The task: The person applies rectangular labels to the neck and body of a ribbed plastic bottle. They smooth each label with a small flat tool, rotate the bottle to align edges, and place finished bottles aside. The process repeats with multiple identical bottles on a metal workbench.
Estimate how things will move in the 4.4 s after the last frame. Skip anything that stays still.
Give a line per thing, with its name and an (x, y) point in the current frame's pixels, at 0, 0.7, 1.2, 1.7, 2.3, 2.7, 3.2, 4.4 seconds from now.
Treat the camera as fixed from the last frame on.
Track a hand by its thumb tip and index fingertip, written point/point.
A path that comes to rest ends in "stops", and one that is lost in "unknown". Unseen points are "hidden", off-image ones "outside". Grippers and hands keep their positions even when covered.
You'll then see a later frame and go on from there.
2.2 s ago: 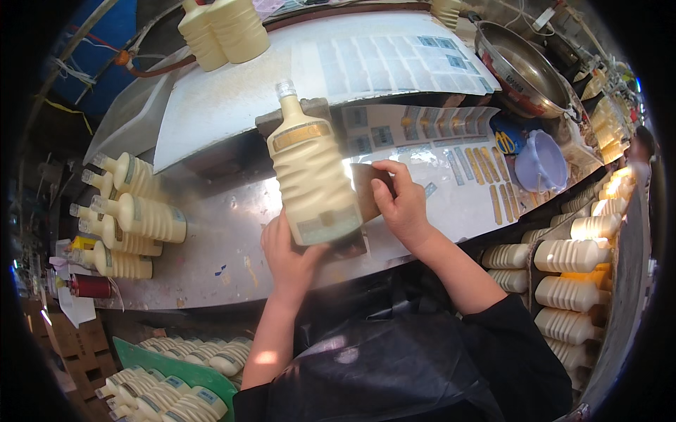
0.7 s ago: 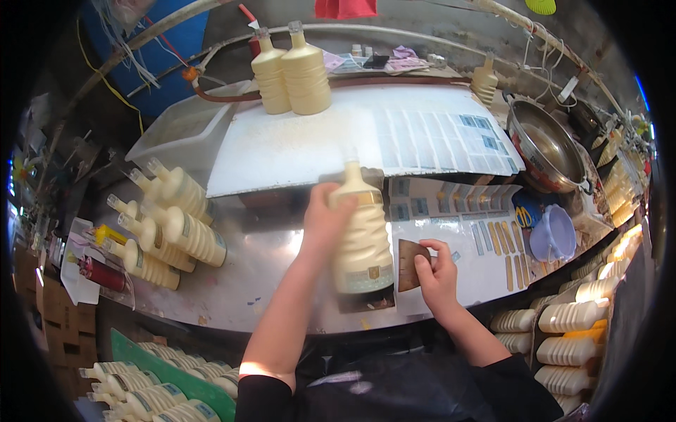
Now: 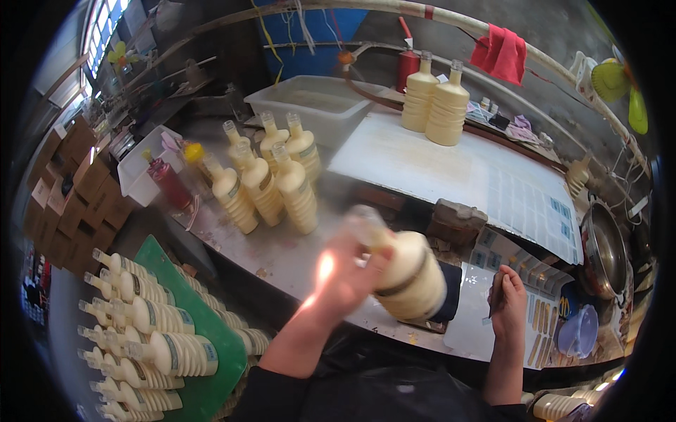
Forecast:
cream ribbed bottle with gold label: (404, 274) (258, 231) stops
cream ribbed bottle: (447, 112) (447, 112) (449, 116) (450, 215) (427, 266) (416, 262) (406, 266) (423, 260)
flat brown scraper: (495, 293) (499, 169) (460, 95) (495, 178) (520, 345) (587, 302) hidden (473, 398)
blue-gray label strip: (497, 315) (497, 315) (497, 315) (497, 315) (497, 315) (497, 315) (497, 315) (496, 347)
left hand: (386, 249)/(386, 242) (239, 213)/(223, 208) (267, 215)/(243, 206) (459, 231)/(443, 183) (443, 258)/(432, 235) (436, 271)/(418, 233) (432, 273)/(409, 236) (443, 268)/(425, 235)
right hand: (504, 275)/(500, 265) (485, 135)/(488, 143) (446, 72)/(455, 76) (467, 122)/(468, 128) (531, 313)/(528, 320) (603, 275)/(606, 274) (600, 257)/(600, 264) (487, 372)/(496, 368)

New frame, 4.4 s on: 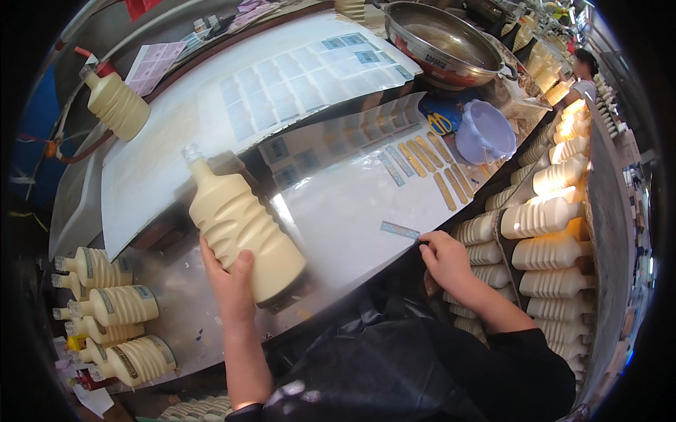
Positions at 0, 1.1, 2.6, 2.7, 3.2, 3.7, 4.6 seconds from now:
flat brown scraper: (431, 282) (286, 222) (297, 221) (294, 225) (293, 225) (303, 228) (297, 225)
blue-gray label strip: (400, 230) (213, 204) (232, 204) (231, 206) (231, 206) (235, 208) (227, 204)
left hand: (247, 248)/(214, 223) (228, 226)/(198, 206) (205, 211)/(203, 205) (204, 211)/(203, 205) (204, 211)/(203, 206) (239, 242)/(204, 217) (213, 214)/(208, 206)
right hand: (419, 250)/(424, 238) (242, 190)/(246, 191) (256, 178)/(257, 180) (249, 183)/(254, 182) (248, 184)/(254, 183) (265, 188)/(252, 186) (251, 189)/(255, 180)

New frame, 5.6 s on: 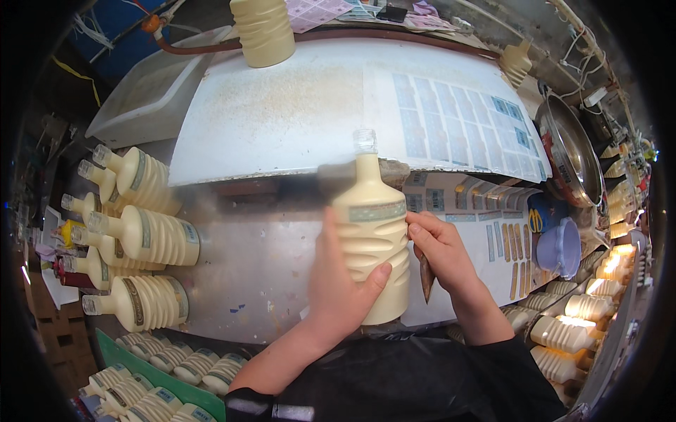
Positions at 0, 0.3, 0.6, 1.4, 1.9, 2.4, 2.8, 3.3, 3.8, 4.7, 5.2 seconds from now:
flat brown scraper: (426, 274) (420, 292) (414, 305) (423, 272) (419, 260) (415, 262) (418, 258) (415, 262) (414, 262) (352, 160) (410, 161)
blue-gray label strip: (376, 212) (361, 214) (354, 214) (363, 213) (367, 214) stops
left hand: (381, 267)/(326, 208) (363, 266)/(323, 210) (360, 264)/(335, 207) (357, 259)/(311, 201) (331, 208)/(332, 196) (329, 207)/(329, 197) (333, 209)/(329, 197) (332, 209)/(329, 197) (329, 209)/(329, 197) (339, 210)/(333, 195) (339, 217)/(323, 192)
right hand: (411, 228)/(394, 216) (409, 238)/(396, 213) (407, 245)/(397, 219) (409, 219)/(397, 199) (395, 200)/(390, 194) (391, 203)/(389, 196) (394, 196)/(388, 194) (391, 202)/(388, 196) (391, 200)/(388, 196) (368, 173)/(373, 138) (416, 167)/(422, 137)

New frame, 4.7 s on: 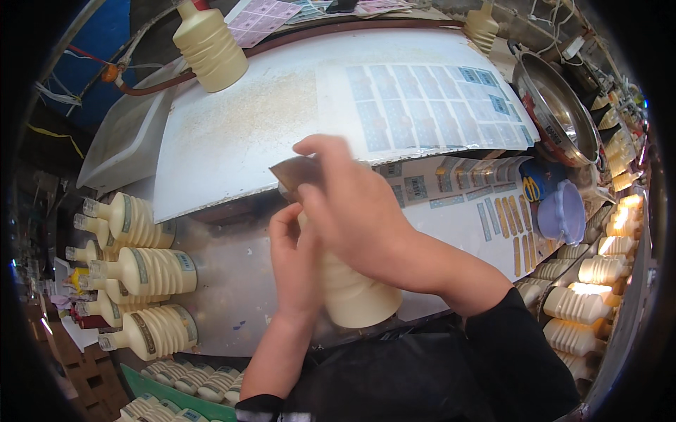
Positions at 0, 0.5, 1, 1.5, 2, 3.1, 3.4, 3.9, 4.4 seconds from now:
cream ribbed bottle: (349, 258) (347, 256) (349, 256) (354, 257) (357, 254) (334, 260) (340, 258) (345, 259) (347, 257)
flat brown scraper: (298, 175) (368, 158) (364, 172) (333, 174) (359, 170) (393, 301) (396, 275) (399, 245) (401, 245)
blue-gray label strip: (338, 221) (340, 220) (335, 222) (339, 219) (349, 214) (314, 227) (322, 227) (336, 222) (343, 218)
left hand: (307, 222)/(302, 207) (309, 228)/(292, 205) (353, 264)/(317, 220) (373, 255)/(319, 216) (367, 256)/(317, 216) (317, 268)/(312, 222) (328, 268)/(311, 222) (345, 265)/(305, 218) (355, 261)/(306, 213)
right hand: (317, 184)/(316, 148) (375, 163)/(376, 130) (371, 166)/(372, 135) (337, 174)/(334, 139) (368, 166)/(367, 126) (383, 250)/(366, 212) (372, 224)/(364, 202) (365, 203)/(357, 193) (365, 203)/(359, 190)

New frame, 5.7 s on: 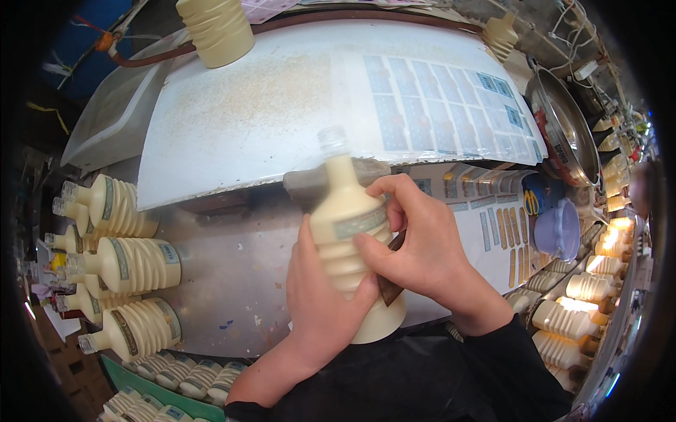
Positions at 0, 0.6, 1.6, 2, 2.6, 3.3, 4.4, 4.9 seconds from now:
flat brown scraper: (391, 283) (408, 250) (399, 248) (400, 261) (397, 264) (394, 269) (402, 280) (581, 144)
blue-gray label strip: (360, 224) (356, 223) (349, 225) (345, 224) (346, 223) (345, 223) (350, 230) (566, 110)
left hand: (374, 273)/(309, 216) (369, 275)/(309, 215) (360, 274)/(306, 215) (341, 264)/(292, 208) (335, 239)/(325, 208) (334, 238)/(324, 208) (328, 249)/(293, 200) (348, 249)/(304, 202)
right hand: (363, 239)/(378, 194) (381, 205)/(369, 192) (372, 200)/(369, 192) (382, 205)/(379, 200) (382, 211)/(378, 203) (380, 217)/(378, 206) (390, 226)/(391, 217) (579, 114)/(576, 108)

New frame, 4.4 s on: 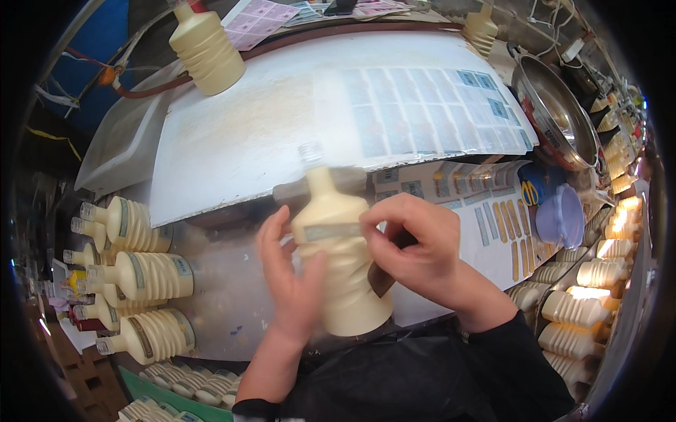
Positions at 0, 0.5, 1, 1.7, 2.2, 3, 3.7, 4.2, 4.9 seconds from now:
flat brown scraper: (383, 274) (572, 125) (542, 158) (401, 263) (394, 264) (405, 248) (376, 275) stops
blue-gray label strip: (332, 231) (552, 93) (510, 122) (335, 229) (343, 227) (347, 225) (341, 227) stops
left hand: (320, 252)/(286, 210) (339, 251)/(297, 211) (335, 254)/(298, 212) (334, 255)/(298, 209) (311, 223)/(302, 209) (317, 226)/(311, 208) (309, 230)/(310, 208) stops
right hand: (369, 226)/(367, 217) (566, 95)/(562, 89) (566, 121)/(566, 121) (363, 209)/(360, 200) (373, 210)/(375, 193) (383, 193)/(374, 183) (343, 228)/(362, 202) (346, 226)/(360, 198) (345, 228)/(360, 198)

